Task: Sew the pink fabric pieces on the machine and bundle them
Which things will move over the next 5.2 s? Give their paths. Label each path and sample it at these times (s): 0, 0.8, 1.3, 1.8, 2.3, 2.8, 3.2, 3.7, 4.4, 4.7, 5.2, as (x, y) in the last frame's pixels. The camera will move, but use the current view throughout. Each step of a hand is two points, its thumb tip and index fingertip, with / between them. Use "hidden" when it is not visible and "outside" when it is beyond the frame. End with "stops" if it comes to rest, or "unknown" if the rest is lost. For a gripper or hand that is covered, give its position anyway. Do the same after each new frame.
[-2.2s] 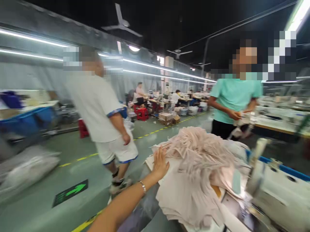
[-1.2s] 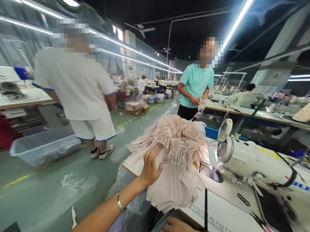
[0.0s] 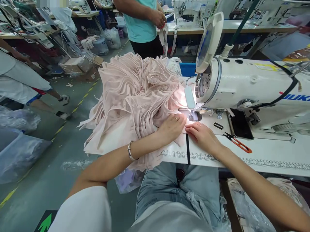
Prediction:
pink fabric piece: (180, 132) (181, 131) (192, 128) (192, 127) stops
left hand: (178, 124)/(181, 124) (169, 160)/(169, 160) (177, 135)/(184, 128) (179, 127)/(182, 124) (186, 127)/(189, 124) (184, 126)/(187, 125) (185, 127)/(190, 124) (186, 126)/(188, 126) (187, 131)/(195, 125) (187, 129)/(193, 125) (188, 128)/(193, 126)
right hand: (189, 131)/(185, 131) (191, 129)/(195, 131) (205, 119)/(206, 120) (205, 121)/(204, 120) (197, 127)/(197, 130) (202, 123)/(199, 124) (201, 122)/(197, 124) (197, 121)/(197, 122) (198, 122)/(197, 124) (197, 124)/(196, 124) (197, 128)/(194, 119)

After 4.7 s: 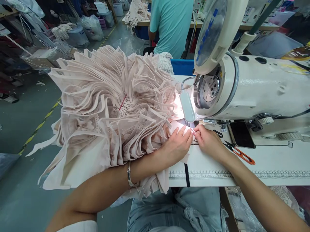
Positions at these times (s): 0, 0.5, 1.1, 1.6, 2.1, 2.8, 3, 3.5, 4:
left hand: (184, 140)/(191, 134) (186, 140)/(190, 136) (183, 136)/(184, 137) (189, 140)/(193, 133) (189, 138)/(193, 132) (188, 135)/(191, 131) (188, 136)/(191, 131) (180, 131)/(181, 134) (182, 131)/(184, 130)
right hand: (195, 133)/(194, 132) (196, 139)/(192, 129) (193, 136)/(190, 130) (199, 132)/(189, 126) (202, 132)/(189, 125) (201, 131)/(188, 125) (200, 131)/(188, 125) (204, 133)/(190, 130) (204, 133)/(190, 128)

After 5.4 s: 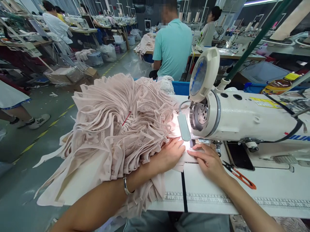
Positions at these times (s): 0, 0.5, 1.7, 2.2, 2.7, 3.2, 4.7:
left hand: (181, 151)/(182, 151) (180, 150)/(184, 150) (182, 148)/(180, 144) (178, 140)/(180, 142) (180, 141)/(182, 140) (180, 140)/(183, 141) (180, 136)/(181, 138)
right hand: (199, 153)/(188, 153) (199, 153)/(188, 151) (199, 148)/(189, 141) (200, 147)/(189, 142) (202, 148)/(190, 142) (201, 150)/(189, 141) (194, 147)/(187, 139)

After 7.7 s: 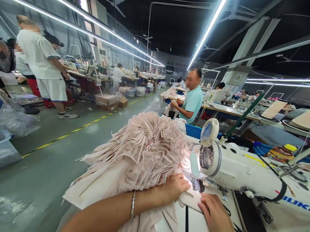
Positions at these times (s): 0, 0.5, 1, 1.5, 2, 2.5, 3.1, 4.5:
pink fabric piece: (190, 198) (198, 199) (191, 196) (195, 196) (197, 197) (197, 195) (199, 200) (199, 200)
left hand: (185, 189)/(184, 190) (194, 204)/(196, 195) (185, 188)/(190, 188) (190, 204)/(197, 196) (192, 201)/(196, 201) (199, 199)/(196, 195) (195, 201)/(198, 198) (191, 194)/(196, 193)
right hand: (201, 201)/(200, 201) (209, 199)/(203, 198) (200, 193)/(199, 193) (202, 195)/(200, 199) (201, 203)/(195, 192) (204, 195)/(192, 187) (207, 199)/(195, 186) (207, 200)/(193, 185)

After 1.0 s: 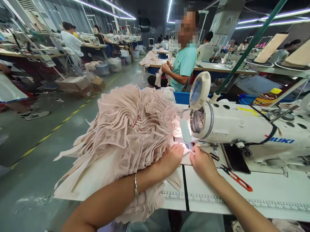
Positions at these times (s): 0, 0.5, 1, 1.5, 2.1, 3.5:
pink fabric piece: (186, 155) (189, 155) (190, 155) (191, 153) (193, 156) (193, 156)
left hand: (180, 151)/(184, 150) (186, 162)/(190, 154) (187, 160)/(190, 159) (193, 155)/(190, 153) (189, 159)/(192, 155) (186, 154)/(190, 152)
right hand: (193, 151)/(193, 151) (195, 152)/(194, 155) (194, 159)/(189, 152) (197, 151)/(186, 148) (200, 153)/(189, 147) (199, 154)/(187, 146)

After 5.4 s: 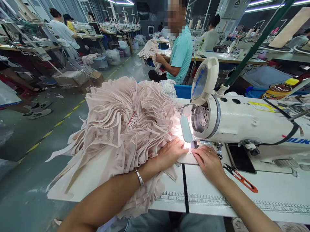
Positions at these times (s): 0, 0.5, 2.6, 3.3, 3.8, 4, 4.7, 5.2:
left hand: (185, 151)/(186, 152) (187, 155)/(187, 155) (183, 142)/(187, 141) (179, 152)/(185, 151) (183, 156)/(186, 148) (183, 152)/(184, 152) (185, 153)/(181, 148) (184, 145)/(183, 144)
right hand: (196, 152)/(191, 152) (192, 153)/(191, 158) (199, 153)/(190, 154) (199, 154)/(190, 155) (199, 154)/(189, 151) (199, 153)/(189, 148) (200, 150)/(191, 142) (202, 150)/(193, 147)

